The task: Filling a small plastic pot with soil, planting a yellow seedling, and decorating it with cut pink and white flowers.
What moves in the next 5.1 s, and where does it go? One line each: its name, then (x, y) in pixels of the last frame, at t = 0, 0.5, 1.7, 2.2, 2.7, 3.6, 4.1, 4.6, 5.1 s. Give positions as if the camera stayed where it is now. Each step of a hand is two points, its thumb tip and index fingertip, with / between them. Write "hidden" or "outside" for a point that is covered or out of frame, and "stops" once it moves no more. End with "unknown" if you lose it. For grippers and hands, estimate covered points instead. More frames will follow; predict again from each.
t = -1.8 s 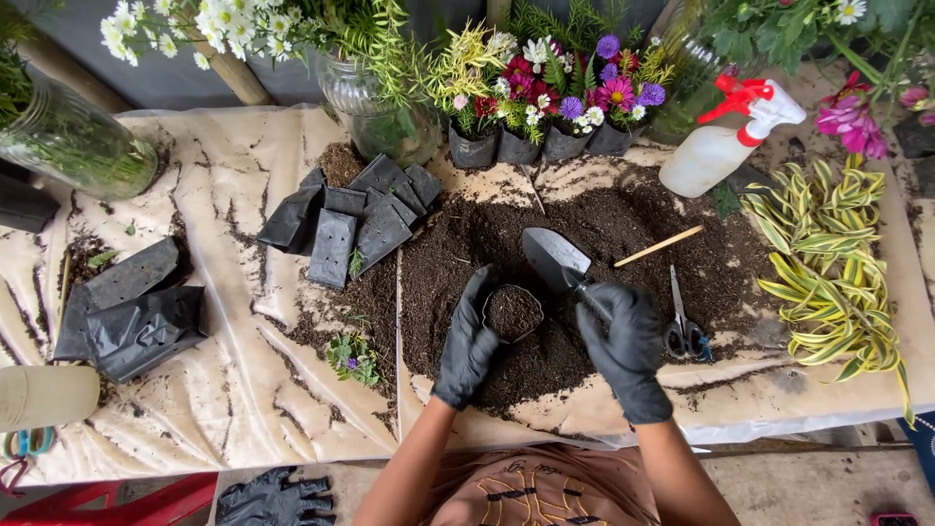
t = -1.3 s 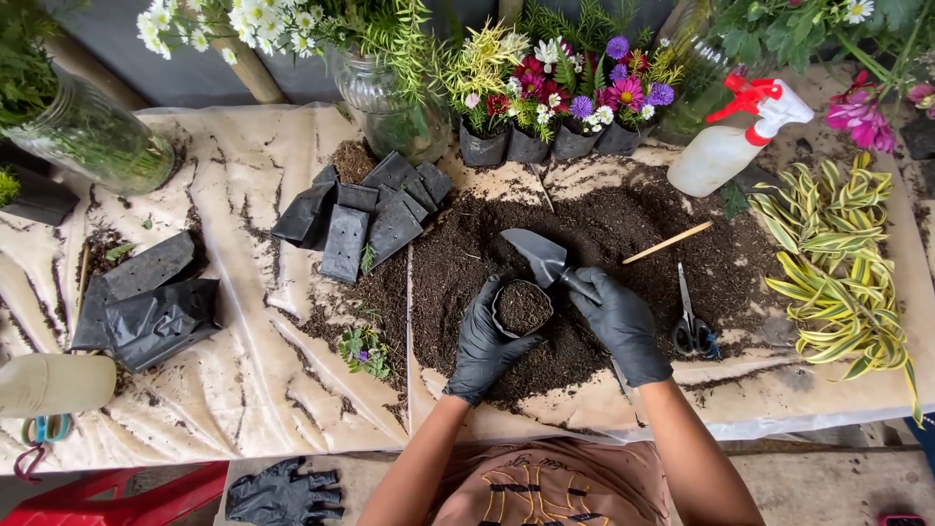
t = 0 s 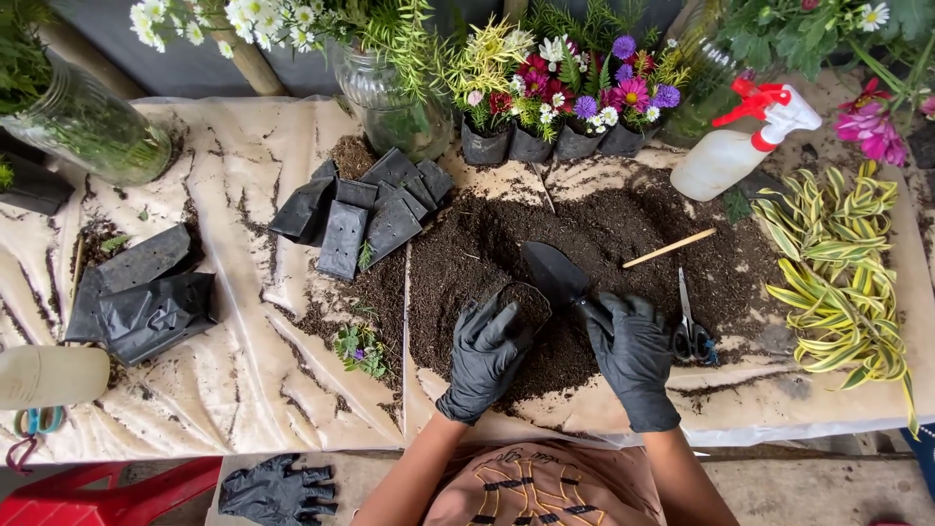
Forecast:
white spray bottle with red trigger: (735, 149) (735, 149) (735, 149) (735, 149) (735, 149) (735, 149) (757, 204) (701, 381) (605, 363)
left hand: (524, 346)/(534, 335) (527, 321)/(466, 268) (479, 310)/(500, 270) (492, 264)/(535, 261) (539, 325)/(499, 271) (532, 330)/(493, 278) (529, 327)/(495, 280) (547, 346)/(499, 277) (542, 334)/(504, 277)
right hand: (591, 324)/(603, 295) (591, 301)/(568, 266) (556, 309)/(533, 274) (522, 357)/(500, 346) (584, 300)/(555, 267) (736, 163)/(803, 142) (757, 183)/(775, 169) (684, 372)/(682, 331) (575, 349)/(567, 326)

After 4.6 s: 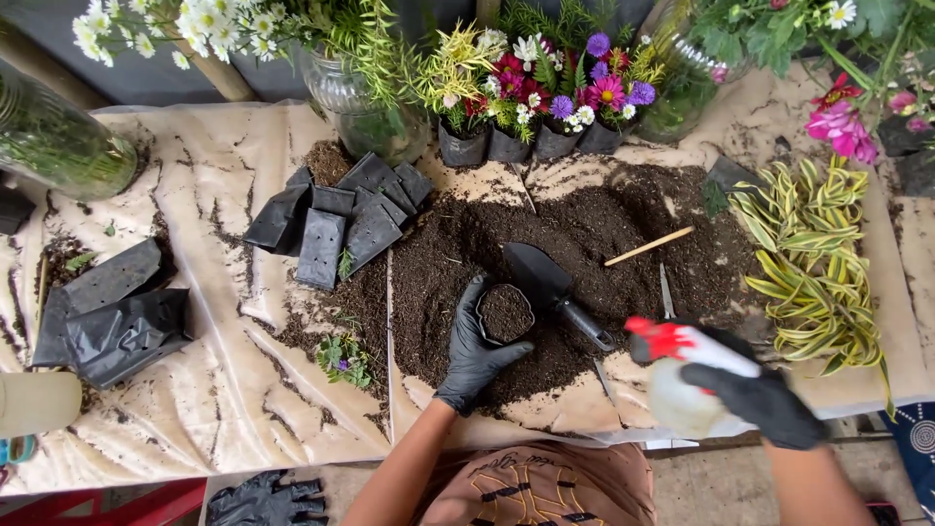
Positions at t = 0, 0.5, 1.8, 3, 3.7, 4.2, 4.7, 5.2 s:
white spray bottle with red trigger: (687, 380) (592, 366) (596, 371) (581, 355) (554, 350) (572, 355) (580, 353) (561, 364)
right hand: (670, 370)/(667, 329) (562, 352)/(553, 329) (575, 320)/(563, 308) (552, 320)/(547, 315) (517, 321)/(519, 322) (533, 333)/(540, 338) (551, 338)/(553, 339) (542, 329)/(543, 332)

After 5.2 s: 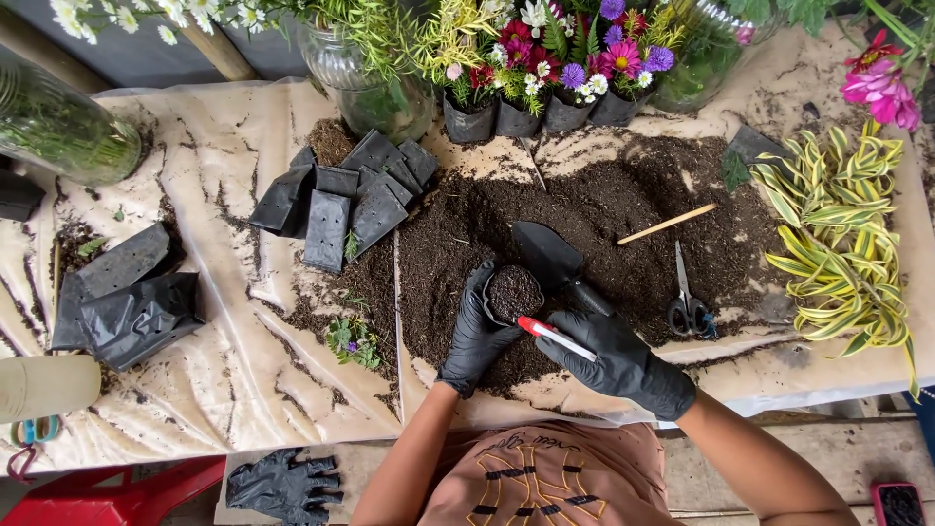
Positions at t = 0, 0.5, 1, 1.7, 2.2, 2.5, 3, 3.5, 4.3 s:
white spray bottle with red trigger: (573, 346) (567, 347) (571, 315) (594, 342) (587, 344) (598, 341) (586, 348) (592, 345) (585, 349)
right hand: (554, 310)/(555, 313) (555, 303)/(555, 305) (554, 283)/(554, 282) (574, 305)/(568, 298) (570, 308)/(565, 301) (574, 305)/(571, 300) (570, 312)/(568, 308) (570, 311)/(568, 309) (557, 334)/(563, 339)

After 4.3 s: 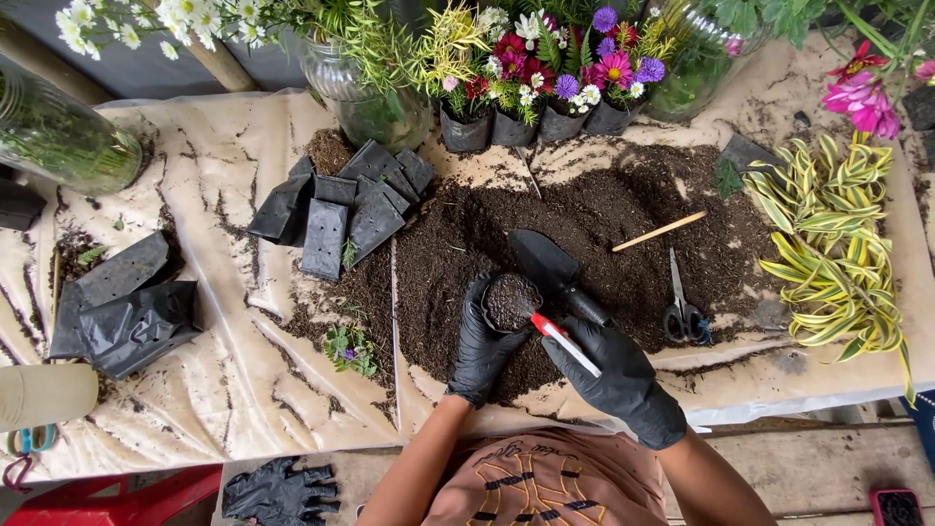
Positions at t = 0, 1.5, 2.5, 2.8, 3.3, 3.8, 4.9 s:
white spray bottle with red trigger: (579, 355) (578, 352) (601, 356) (625, 378) (781, 264) (738, 138) (741, 129)
left hand: (540, 326)/(492, 273) (541, 322)/(501, 275) (537, 328)/(496, 274) (534, 331)/(497, 278) (437, 345)/(434, 315) (432, 333)/(445, 323) (443, 344)/(436, 319)
right hand: (551, 340)/(557, 345) (575, 308)/(573, 313) (585, 321)/(590, 308) (621, 353)/(627, 330) (801, 193)/(798, 204) (771, 88)/(781, 77) (674, 330)/(683, 322)

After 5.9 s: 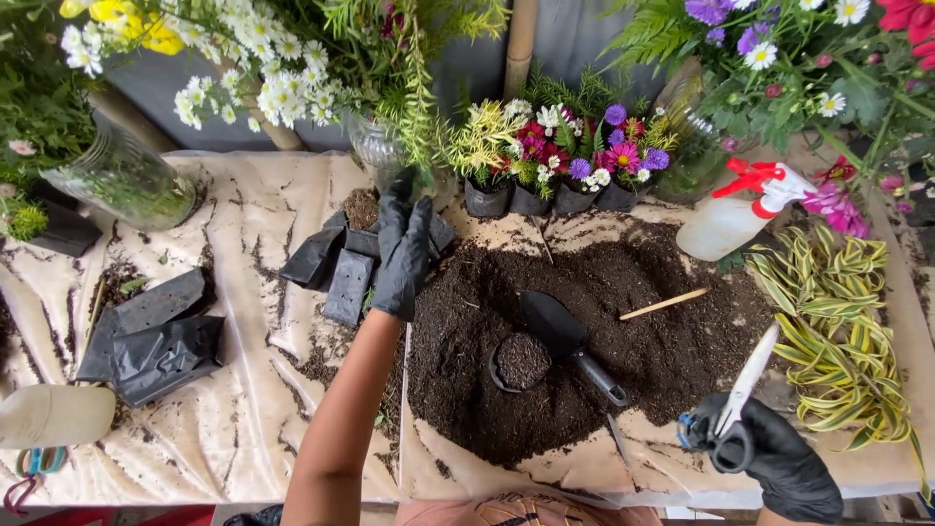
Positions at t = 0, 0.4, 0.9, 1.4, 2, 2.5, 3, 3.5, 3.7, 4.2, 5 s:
black-handled scissors: (733, 409) (650, 411) (627, 387) (599, 364) (515, 234) (500, 215) (490, 205) (487, 199) (488, 197) (491, 199) (488, 205)
yellow-green leafy sprig: hidden hidden (519, 80) (472, 176) (466, 164) (460, 159) (459, 161) (457, 164) (458, 166) (455, 166) (450, 160)
left hand: (424, 198)/(413, 172) (470, 195)/(486, 161) (470, 161)/(469, 140) (440, 158)/(437, 153) (431, 167)/(421, 165) (434, 178)/(418, 151) (432, 182)/(413, 162) (425, 183)/(413, 164) (415, 185)/(409, 165) (416, 173)/(413, 164) (420, 162)/(418, 156)
right hand: (729, 434)/(714, 408) (670, 410)/(636, 426) (641, 415)/(616, 406) (612, 387)/(581, 381) (527, 260)/(521, 266) (502, 212)/(484, 208) (506, 191)/(484, 200) (503, 189)/(496, 182) (506, 184)/(507, 168) (519, 179)/(523, 188) (534, 173)/(519, 172)

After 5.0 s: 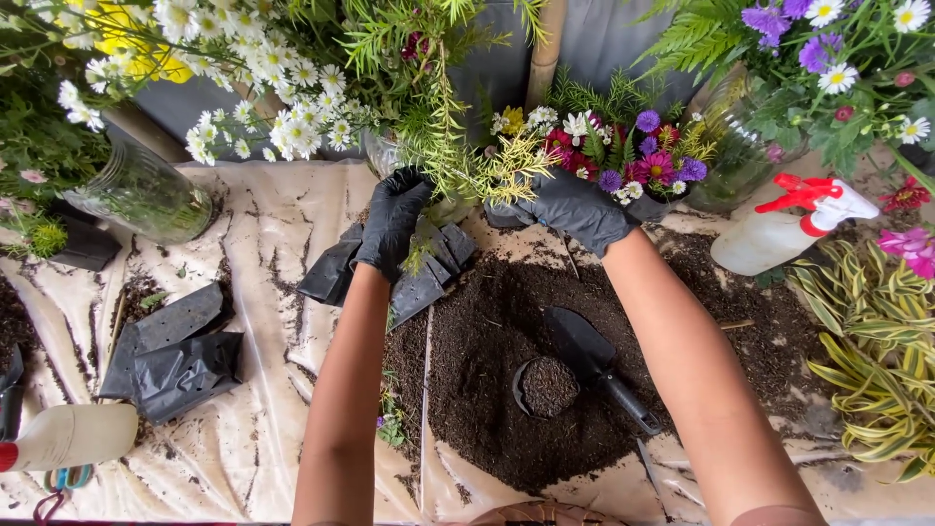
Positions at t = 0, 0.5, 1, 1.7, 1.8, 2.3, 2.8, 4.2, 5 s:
black-handled scissors: (510, 213) (508, 212) (511, 217) (589, 345) (611, 374) (766, 466) (770, 459) (773, 473) (773, 473)
yellow-green leafy sprig: (473, 175) (474, 172) (475, 177) (489, 286) (494, 301) (500, 312) (478, 325) (569, 356) (568, 365)
left hand: (442, 178)/(440, 171) (444, 179)/(440, 171) (447, 185)/(438, 177) (448, 251)/(444, 240) (454, 263)/(451, 253) (462, 337)/(455, 333) (503, 376)/(495, 369) (550, 402)/(542, 391) (533, 398)/(524, 369)
right hand: (558, 179)/(542, 178) (561, 182)/(543, 173) (541, 174)/(525, 169) (580, 341)/(574, 348) (608, 368)/(605, 381) (751, 483)/(749, 485) (759, 458)/(769, 466) (560, 407)/(570, 361) (560, 386)/(575, 363)

